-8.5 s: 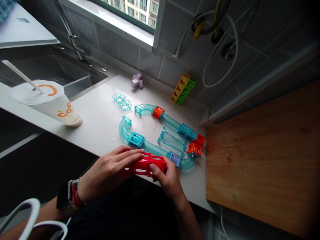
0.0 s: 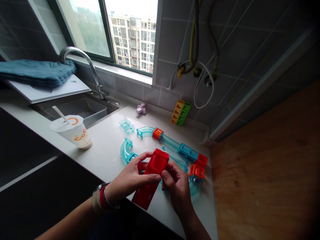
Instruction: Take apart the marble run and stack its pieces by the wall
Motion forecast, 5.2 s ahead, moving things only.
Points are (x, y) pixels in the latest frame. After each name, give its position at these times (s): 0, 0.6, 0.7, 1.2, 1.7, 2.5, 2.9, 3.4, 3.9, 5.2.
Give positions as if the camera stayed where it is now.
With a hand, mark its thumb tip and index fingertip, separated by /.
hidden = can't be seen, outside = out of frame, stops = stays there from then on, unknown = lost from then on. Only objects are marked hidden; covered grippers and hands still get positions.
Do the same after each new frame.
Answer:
red cube block stack: (151, 179) (151, 174) (151, 174) (157, 172) (156, 176) (154, 174) (157, 168) (162, 166) (155, 171) (147, 132)
left hand: (161, 178)/(160, 157) (160, 168)/(161, 161) (160, 167)/(160, 163) (151, 181)/(157, 157) (150, 183)/(157, 159) (149, 189)/(155, 160) (152, 185)/(154, 160) (155, 179)/(159, 158) (154, 177)/(156, 163) (147, 122)/(159, 124)
right hand: (162, 170)/(159, 169) (160, 170)/(158, 168) (160, 169)/(158, 168) (158, 183)/(161, 161) (157, 187)/(162, 164) (154, 186)/(158, 166) (157, 183)/(161, 165) (161, 177)/(166, 163) (159, 179)/(159, 163) (181, 142)/(176, 142)

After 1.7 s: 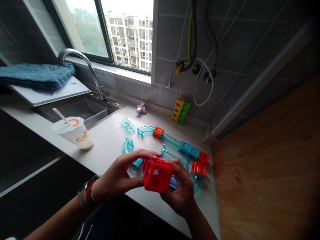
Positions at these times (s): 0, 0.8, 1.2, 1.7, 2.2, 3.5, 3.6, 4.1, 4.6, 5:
red cube block stack: (156, 175) (155, 173) (157, 167) (162, 165) (155, 170) (146, 132) (146, 131) (135, 133) (138, 134) (141, 135)
left hand: (150, 182)/(156, 158) (150, 187)/(155, 159) (152, 183)/(154, 159) (156, 178)/(159, 157) (154, 175)/(156, 162) (145, 121)/(158, 123) (143, 121)/(157, 126) (134, 119)/(146, 127) (138, 121)/(148, 127) (144, 126)/(157, 133)
right hand: (157, 185)/(162, 162) (155, 184)/(158, 165) (157, 181)/(161, 164) (161, 176)/(166, 161) (159, 177)/(159, 162) (180, 140)/(176, 140) (172, 131)/(172, 127) (135, 118)/(142, 111) (138, 117)/(143, 111) (144, 118)/(149, 111)

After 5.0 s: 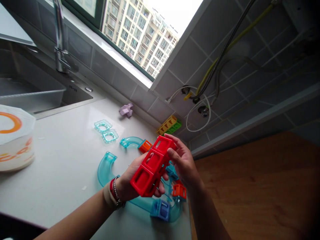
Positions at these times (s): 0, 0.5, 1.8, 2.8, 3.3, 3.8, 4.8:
red cube block stack: (153, 165) (179, 143) (176, 136) (177, 138) (177, 137) (175, 135) (167, 129)
left hand: (155, 152)/(170, 164) (170, 183)/(172, 176) (163, 201)/(162, 196) (163, 201)/(161, 195) (163, 202)/(161, 195) stops
right hand: (169, 150)/(167, 136) (183, 140)/(185, 133) (171, 140)/(173, 139) (174, 143)/(175, 141) (175, 142)/(175, 141) (171, 138)/(173, 137) (162, 129)/(171, 126)

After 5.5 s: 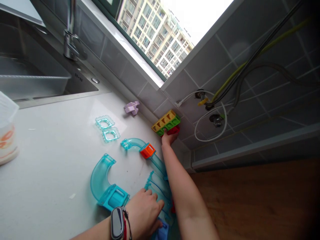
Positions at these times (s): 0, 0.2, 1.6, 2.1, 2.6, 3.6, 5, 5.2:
left hand: (162, 225)/(159, 213) (162, 224)/(159, 212) (157, 226)/(157, 210) outside/(149, 239) outside (162, 195)/(160, 190) (184, 185)/(182, 178) (187, 193)/(191, 186)
right hand: (166, 129)/(176, 131) (166, 129)/(175, 131) (167, 227)/(173, 222) outside outside outside outside outside

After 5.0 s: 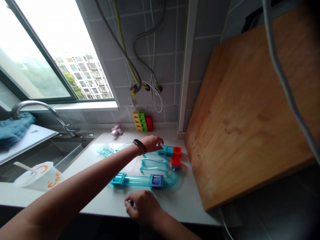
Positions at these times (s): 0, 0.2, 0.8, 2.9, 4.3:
orange cube block: (177, 152) (177, 152) (176, 140) (125, 151) (124, 149)
left hand: (162, 148)/(163, 146) (175, 152)/(178, 146) (178, 146)/(177, 137) (126, 153)/(126, 144) (126, 154)/(124, 143)

